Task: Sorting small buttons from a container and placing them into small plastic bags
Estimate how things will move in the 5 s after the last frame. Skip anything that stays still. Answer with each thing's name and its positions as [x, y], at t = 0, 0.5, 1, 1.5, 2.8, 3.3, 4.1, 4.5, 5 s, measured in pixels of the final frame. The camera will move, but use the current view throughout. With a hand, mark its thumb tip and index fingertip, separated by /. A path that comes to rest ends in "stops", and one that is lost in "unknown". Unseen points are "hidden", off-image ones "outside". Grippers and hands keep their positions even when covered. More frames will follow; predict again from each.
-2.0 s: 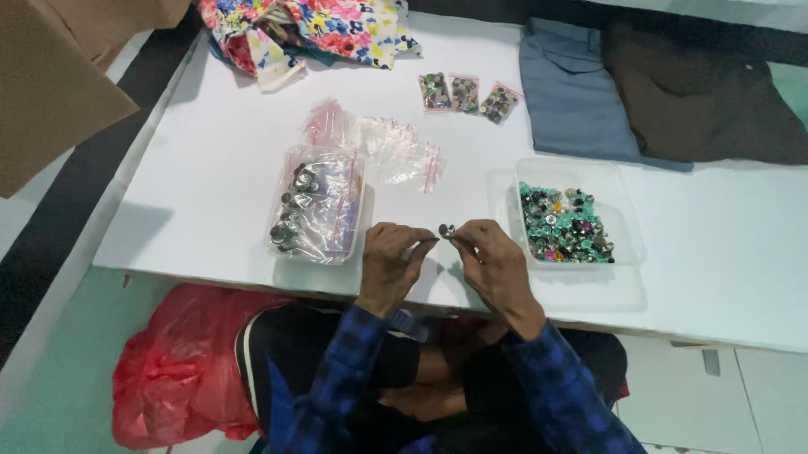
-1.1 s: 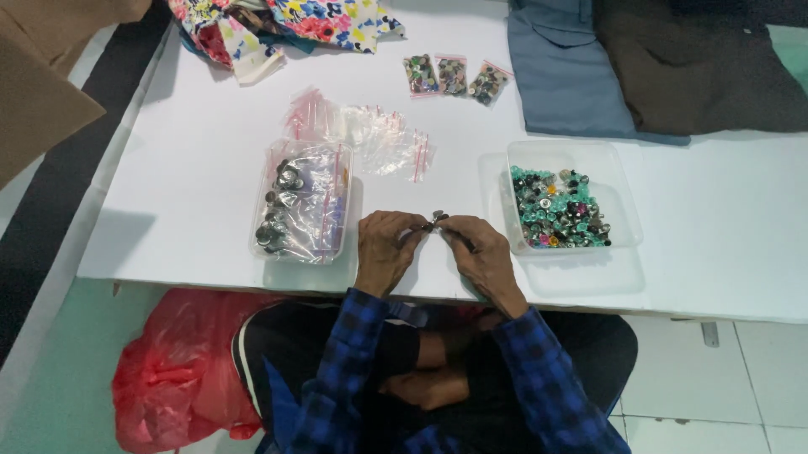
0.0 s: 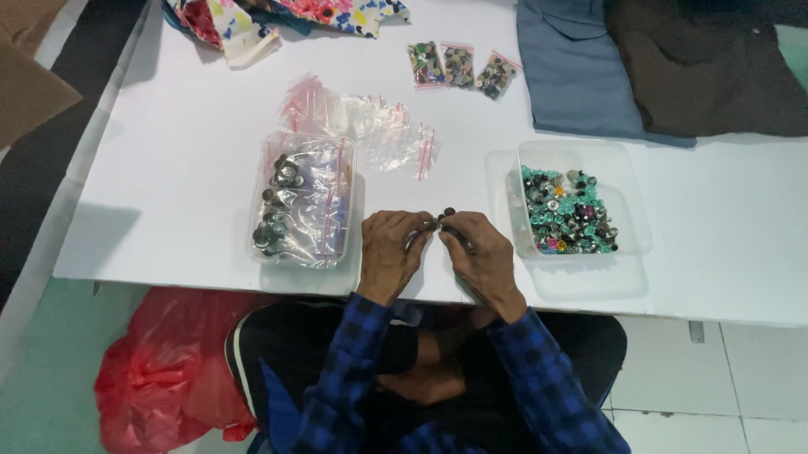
left hand: [426, 234]/[431, 227] [433, 237]/[430, 227] [435, 235]/[433, 224] [487, 229]/[489, 220] [567, 179]/[579, 173] [567, 179]/[573, 164] [545, 182]/[554, 180] [551, 185]/[559, 162] [543, 187]/[549, 186]
right hand: [442, 233]/[443, 223] [456, 230]/[457, 223] [454, 227]/[453, 222] [522, 236]/[520, 229] [574, 184]/[572, 178] [597, 183]/[587, 166] [614, 199]/[594, 191] [610, 182]/[594, 180] [584, 188]/[584, 190]

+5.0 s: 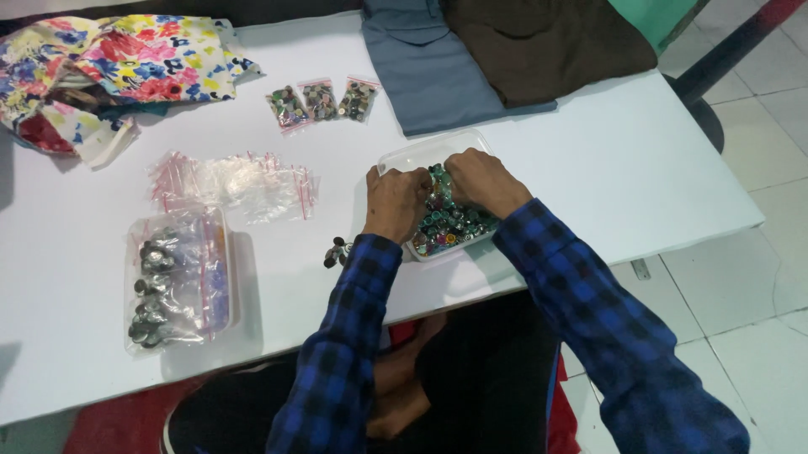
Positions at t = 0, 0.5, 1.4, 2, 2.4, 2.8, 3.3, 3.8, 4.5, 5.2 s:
right hand: [457, 180]/[461, 182] [454, 170]/[450, 173] [444, 180]/[435, 186] [466, 178]/[459, 186] [467, 184]/[463, 176] [462, 187]/[465, 183] [443, 184]/[433, 185] [473, 181]/[462, 185] [473, 188]/[468, 180] [462, 190]/[465, 185]

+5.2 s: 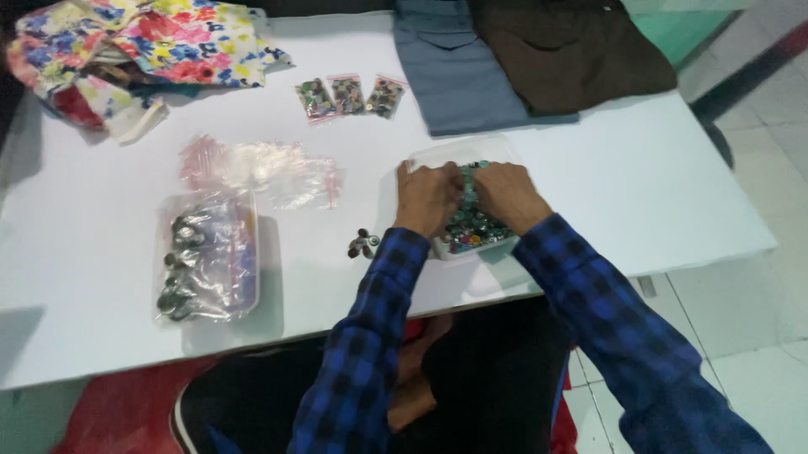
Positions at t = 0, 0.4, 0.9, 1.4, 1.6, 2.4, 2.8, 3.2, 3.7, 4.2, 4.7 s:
small clear zip bag: hidden hidden hidden hidden hidden hidden hidden hidden [307, 184] [319, 184] [331, 241]
dark round button: hidden hidden [403, 146] [350, 249] [352, 262] [361, 264] stops
dark round button: hidden hidden [476, 161] [387, 242] [373, 261] stops
left hand: [451, 200]/[456, 182] [447, 189]/[454, 181] [399, 152]/[394, 147] [343, 255]/[336, 250] [342, 264]/[338, 263] [352, 268]/[339, 253] [358, 273]/[336, 250] [297, 233]/[293, 219] [308, 234]/[289, 210] [314, 233]/[283, 210] [315, 241]/[285, 209]
right hand: [485, 193]/[488, 188] [482, 190]/[478, 179] [480, 164]/[469, 154] [383, 244]/[376, 234] [371, 262]/[362, 259] [367, 267]/[370, 236] [364, 265]/[372, 233] [334, 209]/[345, 204] [330, 194]/[337, 191] [329, 177]/[341, 174] [343, 236]/[347, 224]

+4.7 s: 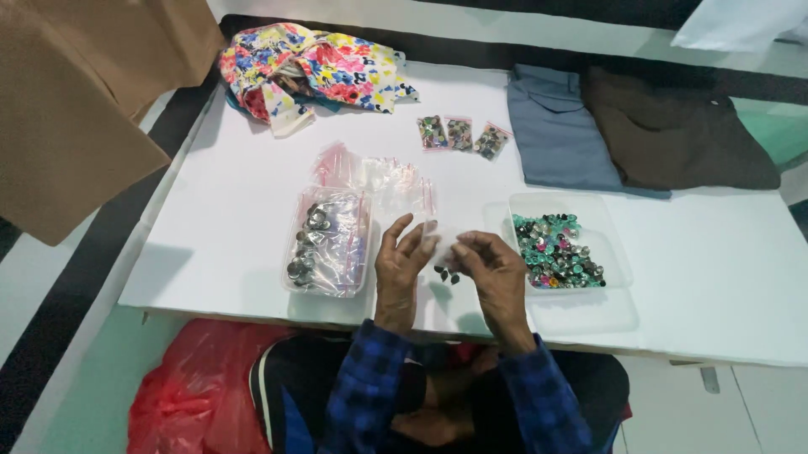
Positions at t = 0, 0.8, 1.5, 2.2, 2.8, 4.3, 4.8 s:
small clear zip bag: [444, 247] [470, 325] [488, 336] [485, 336] [509, 348] [434, 283] [442, 275]
left hand: [436, 244]/[411, 213] [475, 322]/[456, 309] [498, 345]/[488, 335] [472, 326]/[478, 331] [502, 367]/[511, 343] [419, 294]/[423, 291] [432, 282]/[431, 277]
right hand: [456, 245]/[459, 236] [488, 330]/[490, 329] [495, 347]/[499, 304] [509, 352]/[502, 332] [533, 367]/[514, 354] [470, 286]/[461, 271] [457, 272]/[448, 263]

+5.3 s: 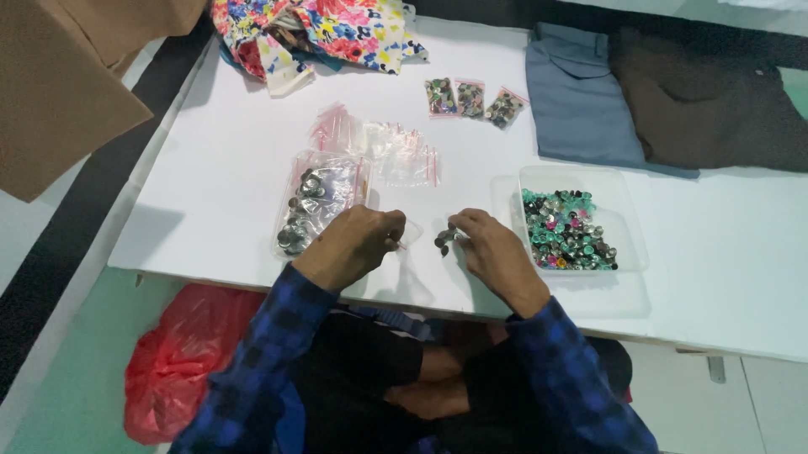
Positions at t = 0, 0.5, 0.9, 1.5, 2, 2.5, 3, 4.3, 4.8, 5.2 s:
small clear zip bag: [407, 235] [420, 234] [425, 230] [422, 235] [408, 227] [415, 227] [418, 228] [409, 230] [412, 236] [420, 234]
left hand: [390, 245]/[392, 240] [403, 243]/[406, 237] [409, 237]/[408, 234] [410, 237]/[410, 232] [394, 237]/[394, 229] [400, 234]/[399, 229] [404, 235]/[403, 229] [396, 238]/[395, 229] [401, 236]/[398, 228] [411, 231]/[409, 225]
right hand: [460, 241]/[447, 223] [462, 246]/[460, 241] [463, 248]/[466, 239] [439, 224]/[435, 215] [464, 247]/[464, 239] [458, 245]/[457, 238] [470, 248]/[462, 236] [438, 246]/[436, 238] [448, 224]/[449, 208] [426, 217]/[424, 201]

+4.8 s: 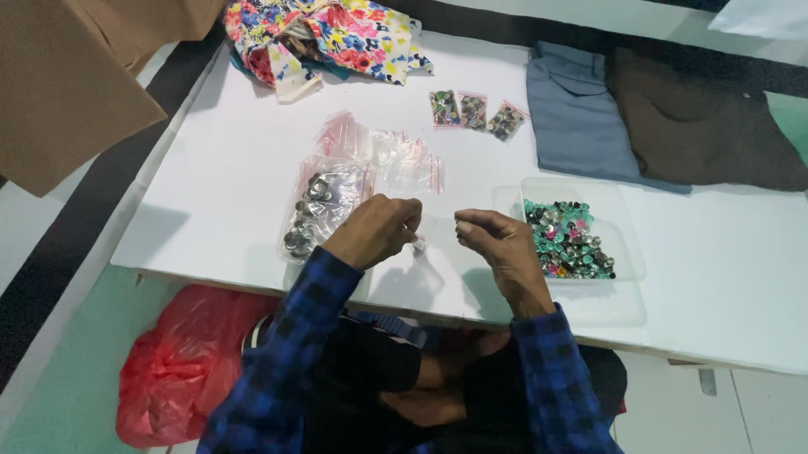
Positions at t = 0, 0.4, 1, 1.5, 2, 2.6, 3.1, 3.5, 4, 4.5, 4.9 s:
small clear zip bag: [420, 240] [430, 237] [441, 244] [446, 258] [448, 258] [382, 205] [338, 182] [333, 192] [328, 190] [335, 190] [335, 190]
left hand: [410, 239]/[408, 231] [420, 234]/[418, 228] [439, 239]/[438, 220] [454, 251]/[441, 241] [453, 249]/[448, 246] [365, 212]/[345, 184] [323, 164]/[290, 131] [322, 189]/[324, 163] [312, 178]/[316, 158] [304, 177]/[310, 149] [430, 182]/[435, 170]
right hand: [457, 228]/[458, 213] [437, 220]/[435, 205] [449, 238]/[444, 226] [465, 250]/[461, 227] [463, 246]/[453, 242] [404, 206]/[408, 202] [350, 182]/[372, 159] [340, 211]/[339, 185] [340, 211]/[340, 180] [352, 214]/[354, 177] [499, 205]/[499, 195]

